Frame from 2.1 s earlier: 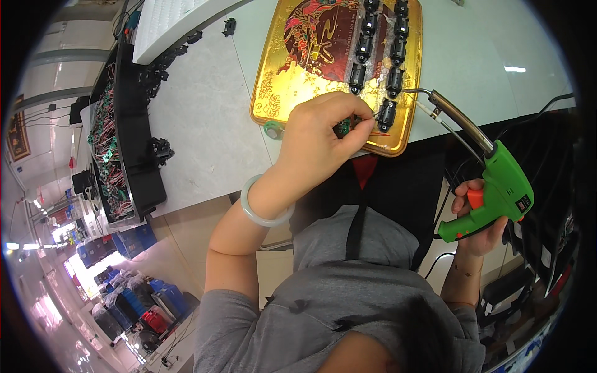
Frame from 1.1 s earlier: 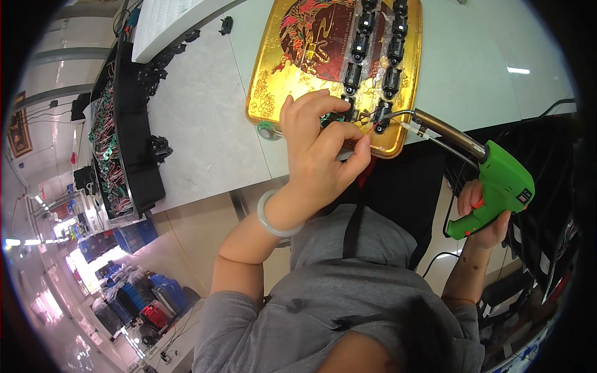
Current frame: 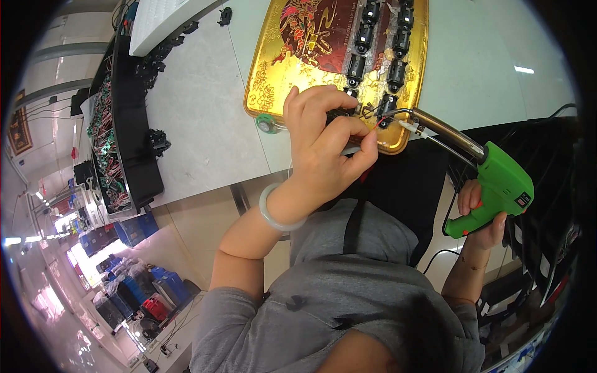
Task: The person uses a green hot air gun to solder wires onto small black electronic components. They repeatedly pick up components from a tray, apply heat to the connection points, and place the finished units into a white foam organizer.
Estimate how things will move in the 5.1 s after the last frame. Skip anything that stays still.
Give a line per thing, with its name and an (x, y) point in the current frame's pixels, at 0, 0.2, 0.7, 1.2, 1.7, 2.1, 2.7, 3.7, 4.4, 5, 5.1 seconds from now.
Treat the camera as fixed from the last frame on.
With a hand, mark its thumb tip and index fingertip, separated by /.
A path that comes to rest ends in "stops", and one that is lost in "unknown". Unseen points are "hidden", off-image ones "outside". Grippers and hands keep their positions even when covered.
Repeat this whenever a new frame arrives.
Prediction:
green soldering gun: (496, 170) (496, 172) (510, 173) (500, 82) (488, 64) (487, 59) (489, 58) (490, 61) (492, 76) stops
green circuit board with wires: (337, 114) (338, 114) (339, 113) (341, 115) (340, 121) (187, 154) (102, 166) hidden hidden hidden hidden
small black plastic component: (387, 110) (387, 110) (387, 110) (387, 110) (387, 110) (280, 206) hidden hidden hidden hidden hidden
right hand: (509, 216)/(477, 190) (507, 218)/(477, 185) (519, 226)/(483, 181) (526, 140)/(472, 88) (509, 117)/(469, 70) (506, 111)/(456, 71) (507, 109)/(460, 71) (509, 117)/(461, 76) (503, 132)/(471, 86) (505, 135)/(462, 95) (503, 136)/(462, 94)

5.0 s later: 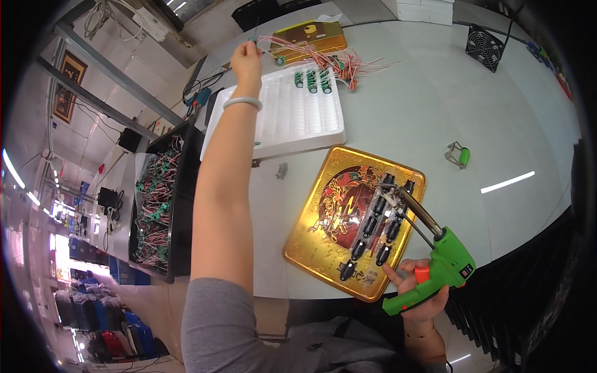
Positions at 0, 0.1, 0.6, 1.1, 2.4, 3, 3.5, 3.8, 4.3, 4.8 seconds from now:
green soldering gun: (448, 249) (447, 249) (450, 244) (447, 245) (410, 301) (403, 302) (443, 303) (432, 311) (428, 308) (426, 304)
green circuit board with wires: (255, 40) (237, 37) (189, 66) (271, 74) (322, 323) (329, 325) (316, 254) (318, 262) stops
left hand: (252, 42)/(257, 44) (233, 38)/(238, 39) (179, 68)/(188, 68) (266, 71)/(270, 73) (317, 326)/(311, 323) (343, 330)/(340, 328) (332, 258)/(331, 258) (338, 268)/(334, 265) stops
right hand: (449, 286)/(421, 264) (448, 286)/(421, 263) (451, 278)/(430, 255) (449, 281)/(430, 256) (359, 344)/(380, 299) (353, 331)/(368, 299) (434, 343)/(418, 305) (428, 349)/(412, 319) (424, 344)/(406, 323) (426, 338)/(405, 322)

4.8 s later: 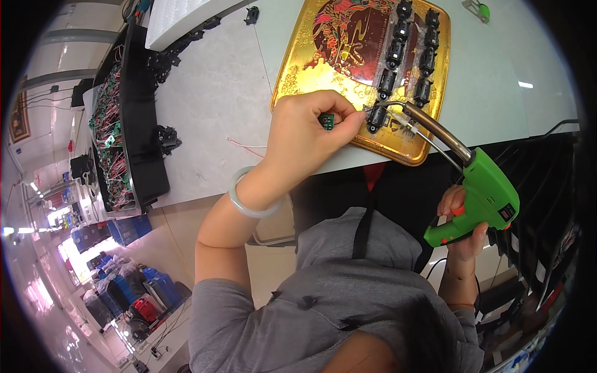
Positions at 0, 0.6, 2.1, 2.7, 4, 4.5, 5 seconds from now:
green soldering gun: (482, 177) (480, 177) (500, 180) (499, 169) (486, 182) (476, 176) (472, 177)
green circuit board with wires: (326, 121) (327, 122) (332, 120) (332, 120) (310, 124) stops
left hand: (358, 117)/(350, 118) (358, 118)/(350, 118) (356, 117)/(350, 117) (357, 119)/(350, 113) (336, 147)/(328, 146) (338, 150)/(327, 152) unknown
right hand: (491, 227)/(454, 204) (487, 226)/(451, 206) (507, 233)/(472, 192) (509, 225)/(470, 180) (495, 234)/(458, 199) (490, 225)/(452, 204) (484, 223)/(450, 205)

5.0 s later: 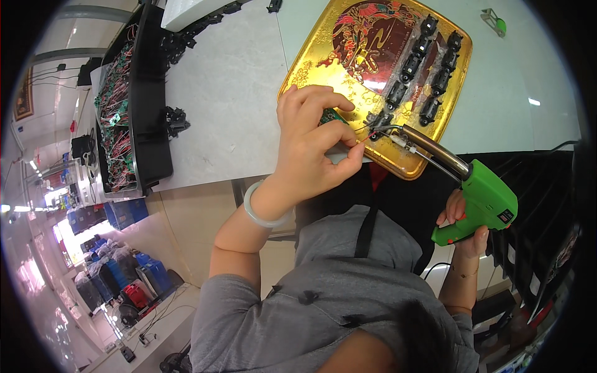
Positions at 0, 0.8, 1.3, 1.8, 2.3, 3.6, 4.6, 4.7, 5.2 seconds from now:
green soldering gun: (481, 185) (498, 181) (490, 121) (492, 124) (489, 127) (487, 134) (481, 144) (483, 142) (485, 134)
green circuit board with wires: (332, 117) (332, 118) (331, 116) (336, 116) (338, 116) (95, 52) hidden hidden hidden
right hand: (490, 231)/(457, 211) (506, 236)/(465, 192) (505, 183)/(461, 127) (504, 184)/(459, 134) (498, 181)/(463, 131) (492, 187)/(457, 144) (488, 195)/(445, 154) (491, 194)/(447, 152) (488, 185)/(455, 141)

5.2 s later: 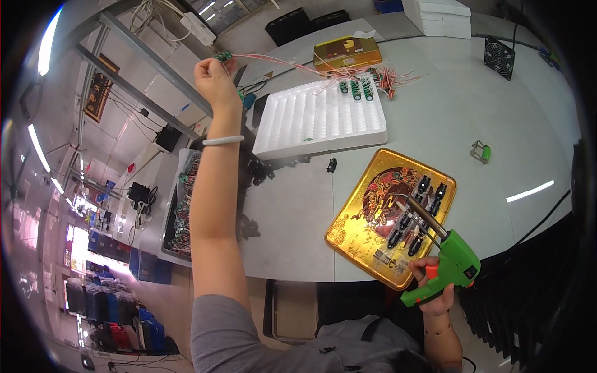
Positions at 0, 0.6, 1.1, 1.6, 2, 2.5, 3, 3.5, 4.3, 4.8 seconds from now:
green soldering gun: (452, 251) (451, 251) (454, 249) (434, 274) (423, 284) (416, 282) (435, 268) (447, 269) (475, 242) (482, 289)
gold tin lid: (392, 216) (392, 216) (392, 216) (392, 216) (392, 216) (392, 216) (392, 216) (392, 216) (385, 228) (384, 230)
green circuit board with wires: (223, 57) (223, 72) (195, 124) (352, 285) (355, 293) (350, 325) (370, 318) (362, 301) (365, 219) (385, 252)
left hand: (218, 59)/(219, 58) (221, 73)/(222, 75) (182, 123)/(188, 125) (338, 280)/(342, 260) (350, 295)/(352, 270) (349, 324)/(355, 309) (373, 328)/(369, 309) (368, 304)/(363, 299) (379, 221)/(372, 225) (398, 254)/(394, 254)
right hand: (455, 284)/(431, 261) (454, 286)/(432, 261) (456, 283)/(435, 258) (388, 320)/(402, 276) (376, 321)/(388, 284) (377, 319)/(382, 293) (387, 314)/(399, 280) (400, 312)/(411, 279) (456, 277)/(454, 245) (465, 326)/(464, 294)

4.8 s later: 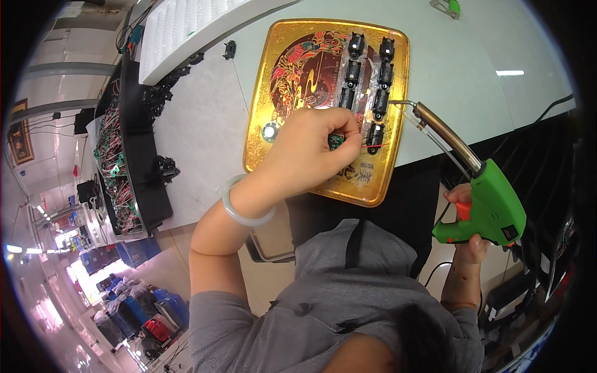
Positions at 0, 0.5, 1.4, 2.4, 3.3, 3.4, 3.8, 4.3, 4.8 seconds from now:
green soldering gun: (491, 188) (483, 191) (483, 185) (479, 187) (496, 180) (497, 180) (498, 181) (497, 182) (492, 170)
left hand: (356, 140)/(350, 142) (358, 142)/(348, 143) (355, 144)/(348, 143) (356, 144)/(349, 143) (358, 141)/(351, 142) (358, 141)/(351, 142) (356, 144)/(355, 135) (350, 157)/(350, 152) (360, 163)/(351, 160)
right hand: (475, 243)/(465, 192) (478, 238)/(457, 210) (481, 235)/(457, 213) (475, 234)/(454, 218) (502, 233)/(473, 196) (502, 233)/(473, 196) (504, 234)/(472, 195) (501, 231)/(467, 188) (507, 211)/(472, 181)

